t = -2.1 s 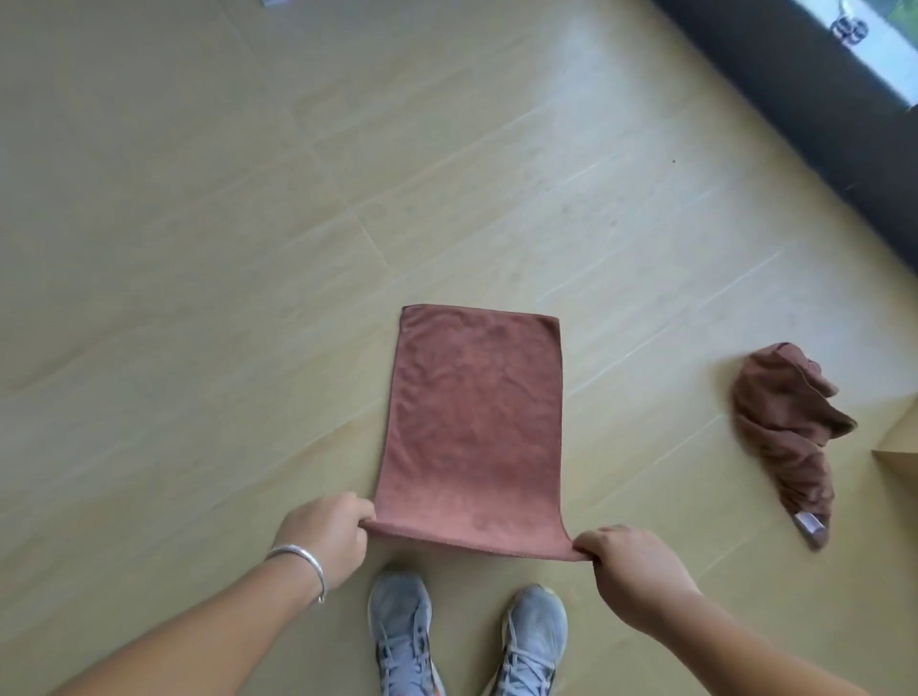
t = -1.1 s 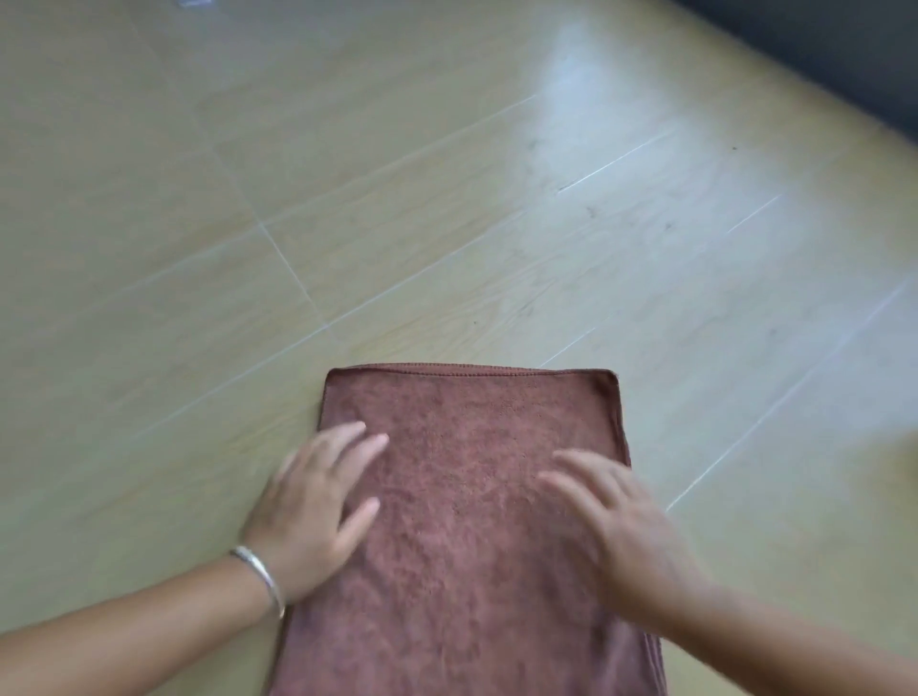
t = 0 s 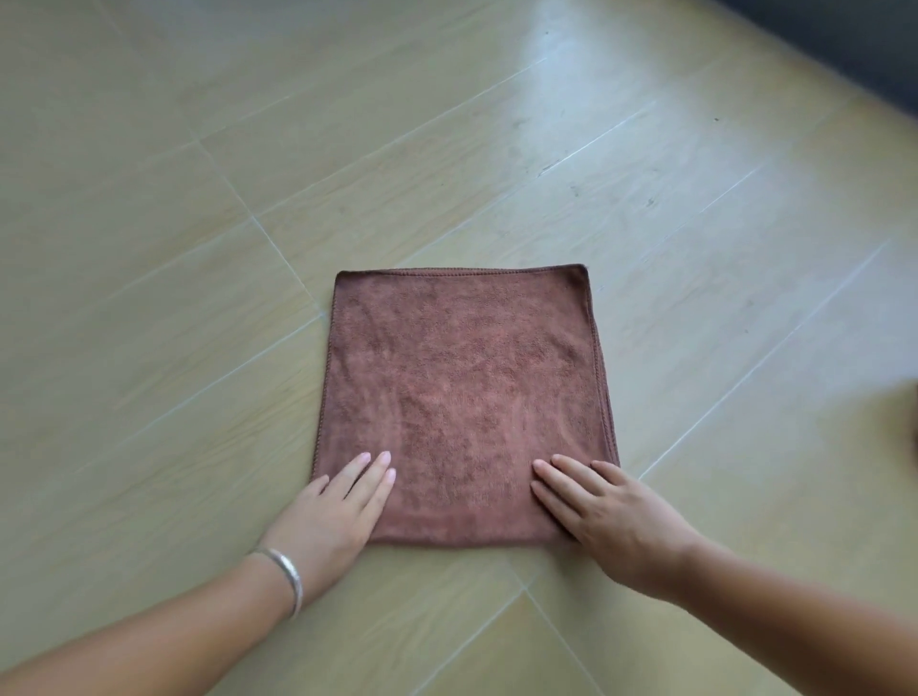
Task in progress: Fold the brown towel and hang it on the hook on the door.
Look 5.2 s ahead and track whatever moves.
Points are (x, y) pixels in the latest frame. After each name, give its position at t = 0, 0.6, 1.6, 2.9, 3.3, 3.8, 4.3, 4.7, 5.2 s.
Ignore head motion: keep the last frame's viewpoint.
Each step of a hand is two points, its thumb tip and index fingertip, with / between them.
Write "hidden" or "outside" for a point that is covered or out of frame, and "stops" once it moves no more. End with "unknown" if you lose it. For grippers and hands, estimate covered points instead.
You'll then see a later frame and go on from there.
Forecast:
brown towel: (462, 405) (512, 490) hidden hidden hidden hidden hidden hidden hidden
left hand: (346, 515)/(373, 488) (280, 510)/(321, 437) unknown
right hand: (591, 540)/(552, 495) (851, 463)/(786, 471) unknown

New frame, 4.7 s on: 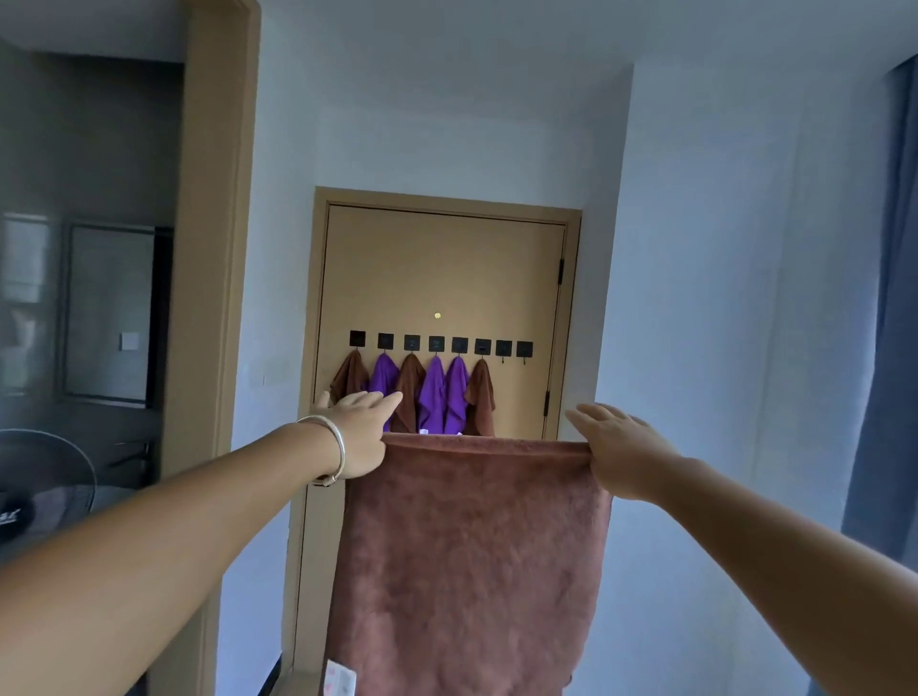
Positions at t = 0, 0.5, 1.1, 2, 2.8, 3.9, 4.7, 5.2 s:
brown towel: (466, 570) (465, 504) (491, 450) (475, 407) (501, 393) (500, 395) (507, 390) (495, 377)
left hand: (367, 434)/(396, 387) (389, 416)/(412, 384) (437, 393)/(454, 371) (448, 375)/(463, 363) (488, 359)/(483, 366) (498, 373)/(495, 372) (497, 395)/(499, 388) (541, 374)/(546, 370)
right hand: (597, 444)/(563, 402) (555, 420)/(533, 391) (556, 398)/(540, 373) (530, 382)/(523, 360) (522, 367)/(523, 365) (504, 379)/(503, 380) (533, 381)/(529, 380) (566, 385)/(562, 383)

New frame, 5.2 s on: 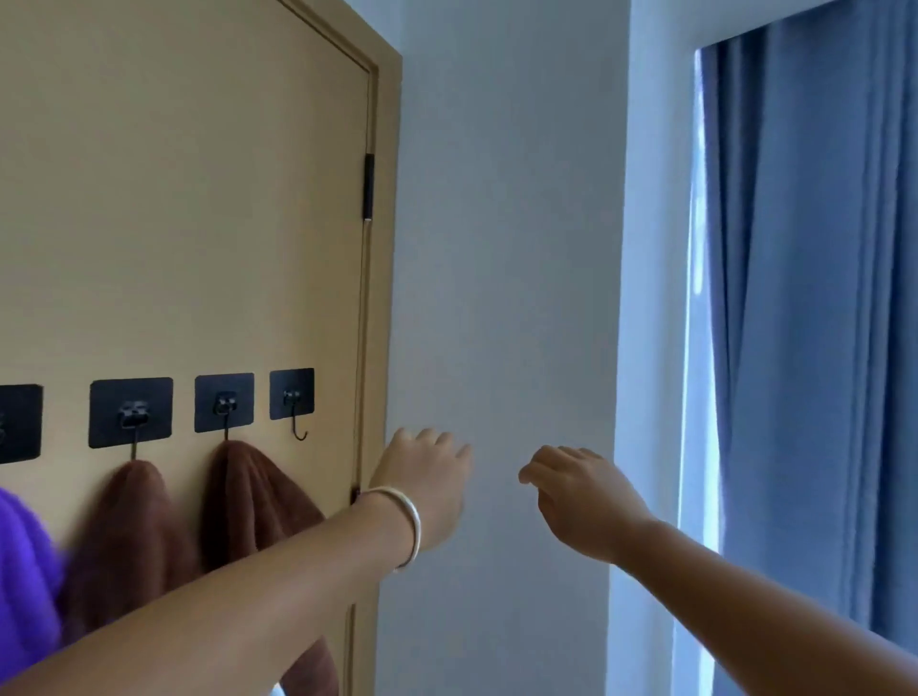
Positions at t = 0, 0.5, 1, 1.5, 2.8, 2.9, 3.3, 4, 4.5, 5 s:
left hand: (458, 478)/(462, 456) (836, 557)/(836, 483) unknown
right hand: (551, 494)/(525, 488) outside unknown

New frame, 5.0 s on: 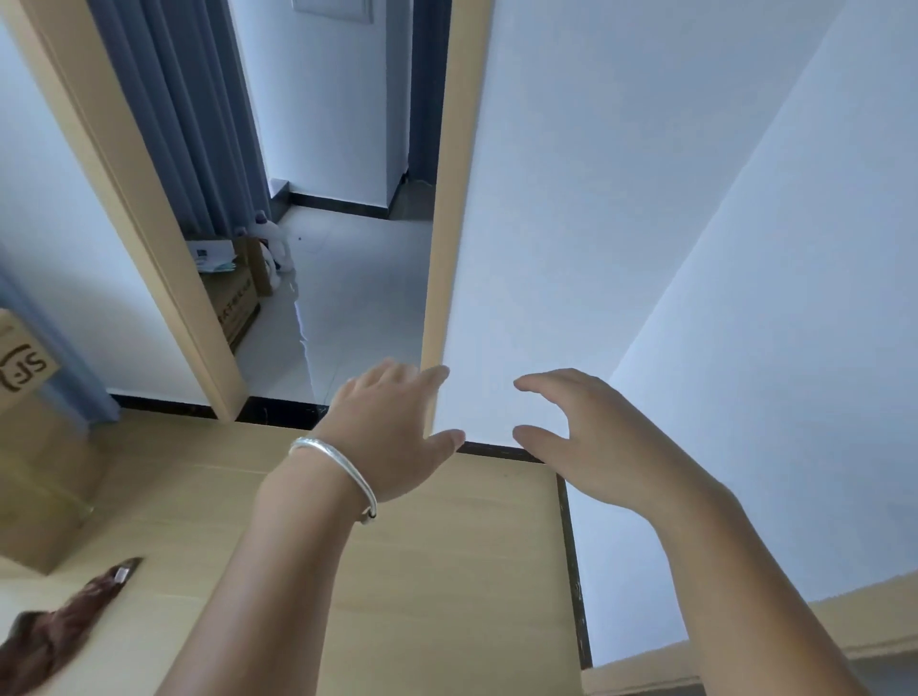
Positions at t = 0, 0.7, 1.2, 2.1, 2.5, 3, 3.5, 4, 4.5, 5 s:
brown towel: (57, 634) (57, 634) (57, 634) (57, 634) (57, 634) (50, 643) outside outside outside outside
left hand: (465, 416)/(450, 353) (226, 301)/(190, 269) (78, 331)/(9, 323) outside outside outside outside outside outside outside
right hand: (518, 421)/(511, 371) (265, 278)/(242, 249) (114, 293)/(71, 280) outside (29, 580)/(1, 588) (22, 627)/outside outside outside (90, 669)/(95, 691) outside

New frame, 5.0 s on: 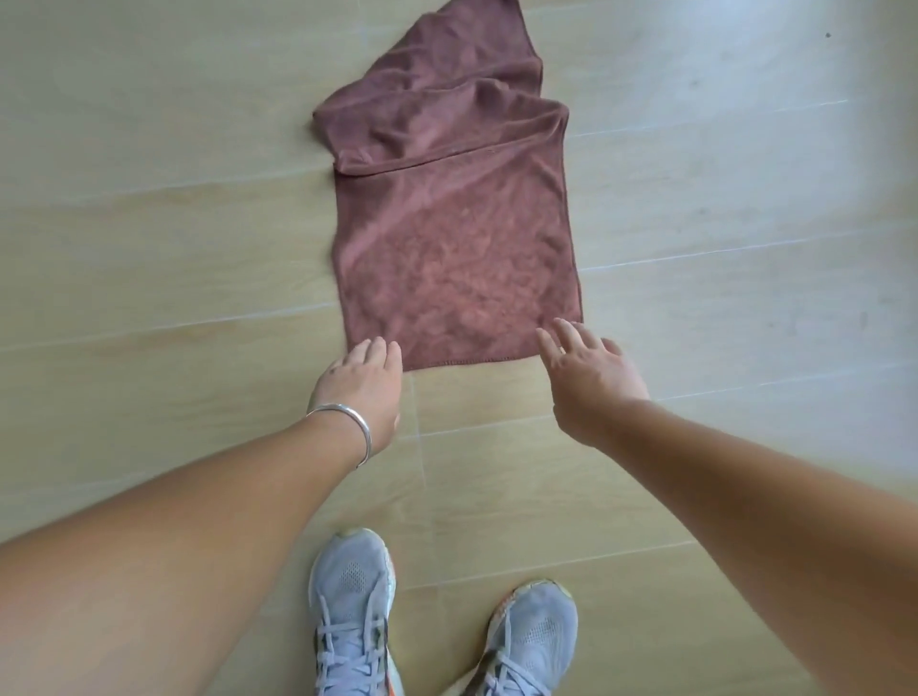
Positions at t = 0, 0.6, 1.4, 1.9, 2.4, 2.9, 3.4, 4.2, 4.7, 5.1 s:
brown towel: (452, 201) (440, 222) outside hidden outside (277, 302) (366, 299) (364, 290) (325, 274) outside
left hand: (394, 396)/(392, 331) (359, 366)/(379, 349) outside unknown
right hand: (566, 384)/(542, 318) (543, 364)/(529, 357) unknown

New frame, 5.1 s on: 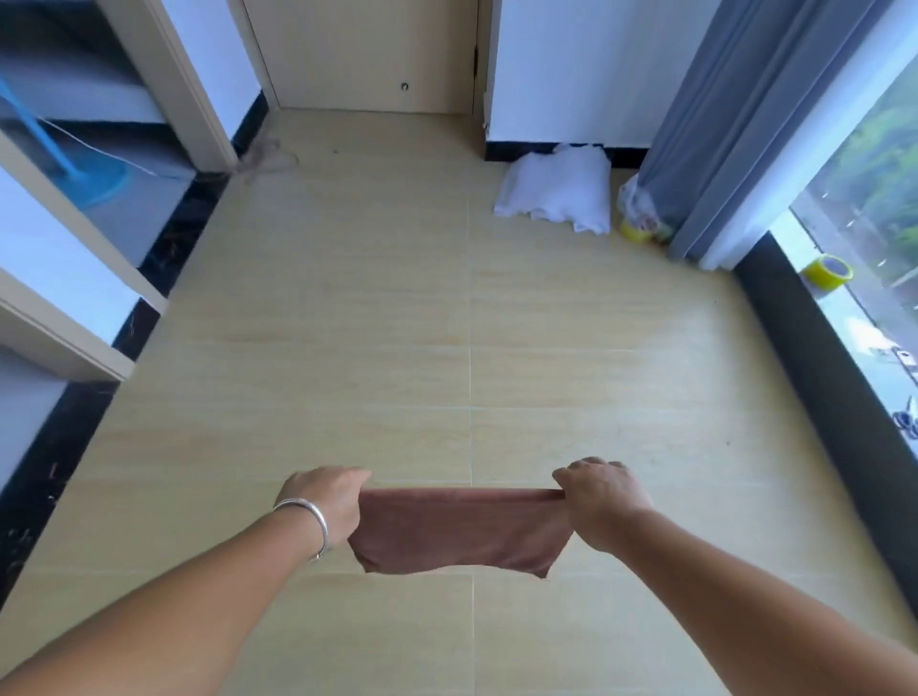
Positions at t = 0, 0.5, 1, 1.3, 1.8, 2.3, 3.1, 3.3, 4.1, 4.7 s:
brown towel: (459, 528) (528, 189) hidden hidden hidden hidden hidden hidden outside outside
left hand: (338, 492)/(360, 483) (130, 28)/(238, 64) unknown
right hand: (578, 490)/(561, 484) outside/(802, 83) unknown

